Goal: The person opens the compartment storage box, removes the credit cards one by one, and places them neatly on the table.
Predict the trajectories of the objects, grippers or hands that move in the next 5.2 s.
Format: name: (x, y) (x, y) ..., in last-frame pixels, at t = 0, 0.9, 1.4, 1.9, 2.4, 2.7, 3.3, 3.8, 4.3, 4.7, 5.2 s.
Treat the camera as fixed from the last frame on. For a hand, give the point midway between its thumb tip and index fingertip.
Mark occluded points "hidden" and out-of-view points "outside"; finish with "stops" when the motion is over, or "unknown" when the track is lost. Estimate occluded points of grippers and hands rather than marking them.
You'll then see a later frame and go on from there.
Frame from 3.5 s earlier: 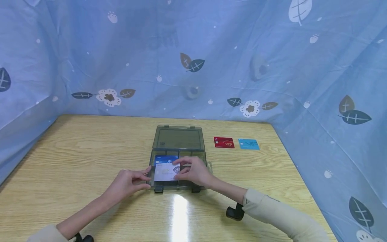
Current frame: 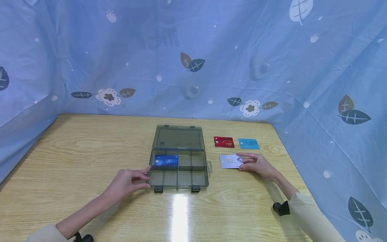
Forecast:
right hand: (241, 162) (236, 159) (236, 160) (235, 161) (238, 154) (233, 151) (205, 160) (187, 159) (177, 158) (175, 165) (174, 167)

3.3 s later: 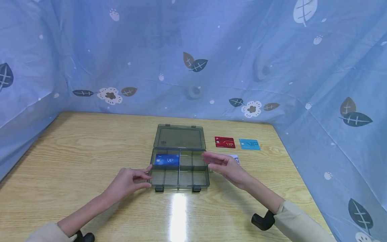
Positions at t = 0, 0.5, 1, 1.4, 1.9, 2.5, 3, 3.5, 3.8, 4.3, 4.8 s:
dark blue VIP card: (167, 160) (167, 160) (167, 160) (167, 160) (166, 160) (165, 159) (165, 160) (164, 158) (165, 158) (167, 156) (180, 151)
right hand: (207, 160) (188, 159) (179, 158) (176, 164) (175, 167) (175, 159) (174, 155) (170, 153) (169, 158) (173, 155) (189, 149)

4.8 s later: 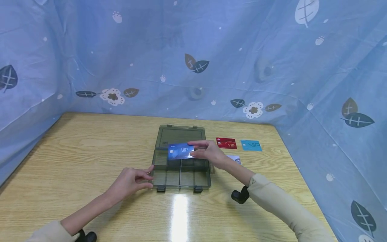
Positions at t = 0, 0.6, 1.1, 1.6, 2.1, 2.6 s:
dark blue VIP card: (181, 151) (205, 155) (231, 155) (255, 161) stops
right hand: (190, 149) (213, 153) (240, 155) (264, 160) (270, 161) (266, 160)

